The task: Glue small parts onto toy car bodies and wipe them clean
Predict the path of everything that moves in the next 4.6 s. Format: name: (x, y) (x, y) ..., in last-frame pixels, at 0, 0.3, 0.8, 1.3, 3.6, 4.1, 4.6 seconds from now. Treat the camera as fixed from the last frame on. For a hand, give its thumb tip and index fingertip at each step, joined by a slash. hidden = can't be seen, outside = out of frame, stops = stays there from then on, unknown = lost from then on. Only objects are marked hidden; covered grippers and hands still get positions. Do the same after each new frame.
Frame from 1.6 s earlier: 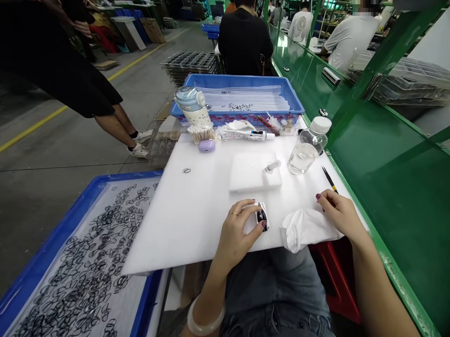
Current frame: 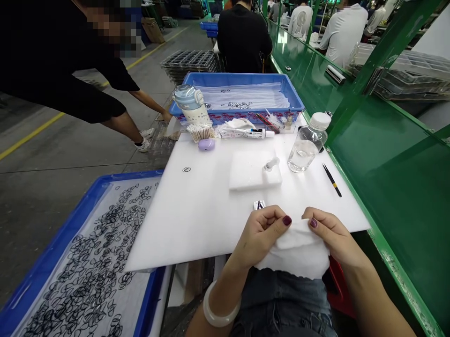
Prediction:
white wiping cloth: (297, 251) (296, 246) (292, 240) (361, 180) hidden hidden (306, 220)
bunch of small black-rimmed parts: hidden hidden hidden hidden hidden (67, 253) (186, 204)
left hand: (293, 216)/(284, 232) (296, 224)/(286, 233) (276, 208)/(270, 225) (229, 201)/(232, 213) (141, 262)/(137, 258) (66, 251)/(77, 242) (181, 208)/(186, 194)
right hand: (308, 220)/(308, 235) (319, 216)/(320, 235) (322, 210)/(322, 226) (406, 136)/(394, 155) unknown

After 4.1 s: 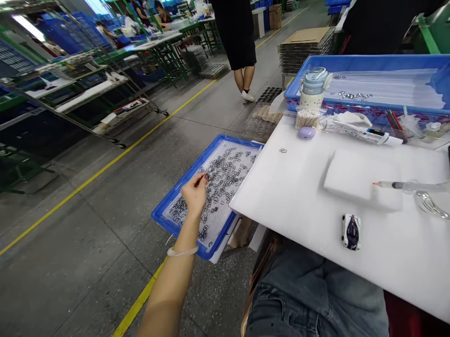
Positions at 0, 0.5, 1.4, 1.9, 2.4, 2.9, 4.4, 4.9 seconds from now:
white wiping cloth: hidden (428, 284) (427, 286) (428, 286) (428, 286) (425, 288) (357, 235) (364, 245)
bunch of small black-rimmed parts: (206, 177) (282, 183) stops
left hand: (206, 176)/(209, 172) (280, 184)/(286, 174) (280, 185)/(284, 181) (281, 184)/(287, 185) (284, 180)/(289, 183) (313, 217)/(319, 220) (352, 231)/(348, 232) (354, 233)/(349, 231)

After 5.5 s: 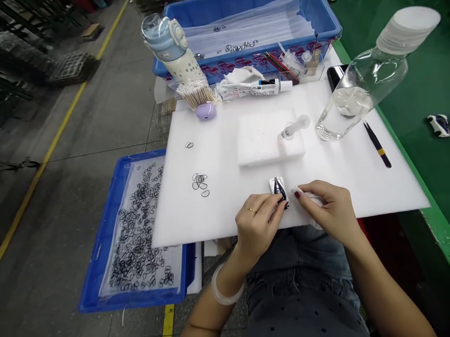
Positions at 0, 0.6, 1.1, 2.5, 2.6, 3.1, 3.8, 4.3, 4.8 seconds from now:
white and black toy car: (279, 191) (280, 193) (279, 193) (282, 201) (281, 201) (284, 200) (280, 196) outside outside
white and black toy car: (439, 124) (439, 124) (439, 124) (439, 124) (439, 124) (439, 124) (439, 124) (439, 124) outside
white wiping cloth: (311, 199) (299, 196) (298, 196) (301, 200) (297, 202) (330, 178) (345, 182) stops
left hand: (282, 200)/(282, 196) (275, 199)/(277, 188) (276, 199)/(278, 190) (282, 203)/(281, 189) (281, 203)/(282, 189) (278, 199)/(284, 189) (273, 200)/(279, 184) (277, 202)/(283, 191) (275, 200)/(280, 185)
right hand: (297, 193)/(293, 193) (290, 194)/(288, 193) (288, 194)/(288, 193) (307, 205)/(298, 197) (301, 207)/(292, 200) (312, 190)/(316, 176) (282, 205)/(279, 186) outside (432, 170)/outside

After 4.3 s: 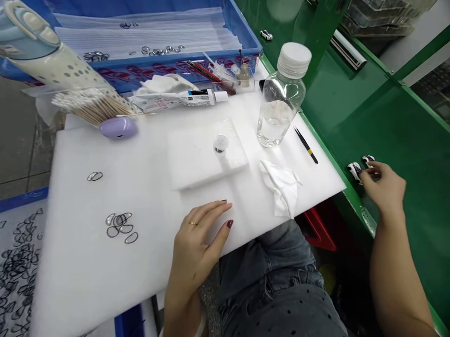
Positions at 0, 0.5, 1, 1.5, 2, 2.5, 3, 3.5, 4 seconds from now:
white and black toy car: (368, 163) (365, 227) (365, 227) (365, 227) (365, 227) (365, 227) (365, 227) hidden hidden
white and black toy car: (355, 172) (342, 143) (220, 244) (233, 226) (242, 216) (242, 214) (244, 213) stops
clear glue syringe: (221, 145) (221, 145) (221, 145) (227, 125) (280, 213) (285, 195) (287, 195) (289, 194) (291, 195)
left hand: (227, 220)/(233, 206) (225, 218)/(229, 201) (230, 243)/(222, 218) (253, 238)/(251, 210) (260, 214)/(249, 205) (255, 213)/(249, 206) (255, 213)/(250, 207) (255, 214)/(249, 206) (257, 214)/(247, 201)
right hand: (363, 170)/(368, 163) (339, 162)/(350, 140) (216, 171)/(220, 154) (206, 139)/(214, 146) (269, 231)/(267, 235) (332, 184)/(277, 216) (335, 186)/(278, 215) (325, 178)/(278, 214) (285, 195)/(279, 221)

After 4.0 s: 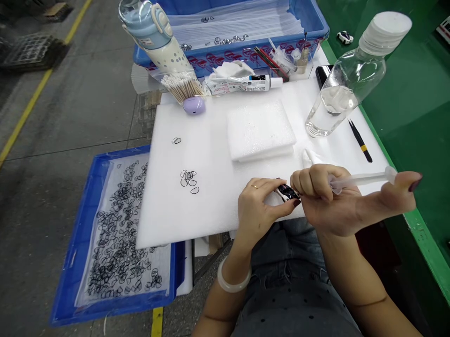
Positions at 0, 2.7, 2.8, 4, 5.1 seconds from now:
white and black toy car: (288, 194) (277, 190) stops
white wiping cloth: (309, 157) (357, 191) (357, 191) (309, 191) (297, 188)
clear glue syringe: (346, 182) (255, 102) stops
left hand: (295, 198)/(288, 184) (196, 191)/(212, 186) (199, 191)/(215, 186) (261, 197)/(265, 192) (267, 201)/(266, 196)

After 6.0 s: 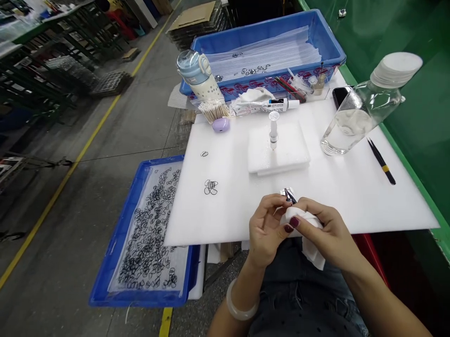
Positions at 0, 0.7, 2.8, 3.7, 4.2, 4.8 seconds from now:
white wiping cloth: (307, 229) (311, 233) hidden (321, 219) (283, 222) (286, 228)
left hand: (292, 224)/(284, 203) (276, 219)/(280, 214) (271, 221)/(282, 225) (277, 221)/(281, 216) (275, 224)/(277, 219) (277, 225)/(275, 221)
right hand: (290, 215)/(288, 223) (293, 215)/(298, 228) unknown

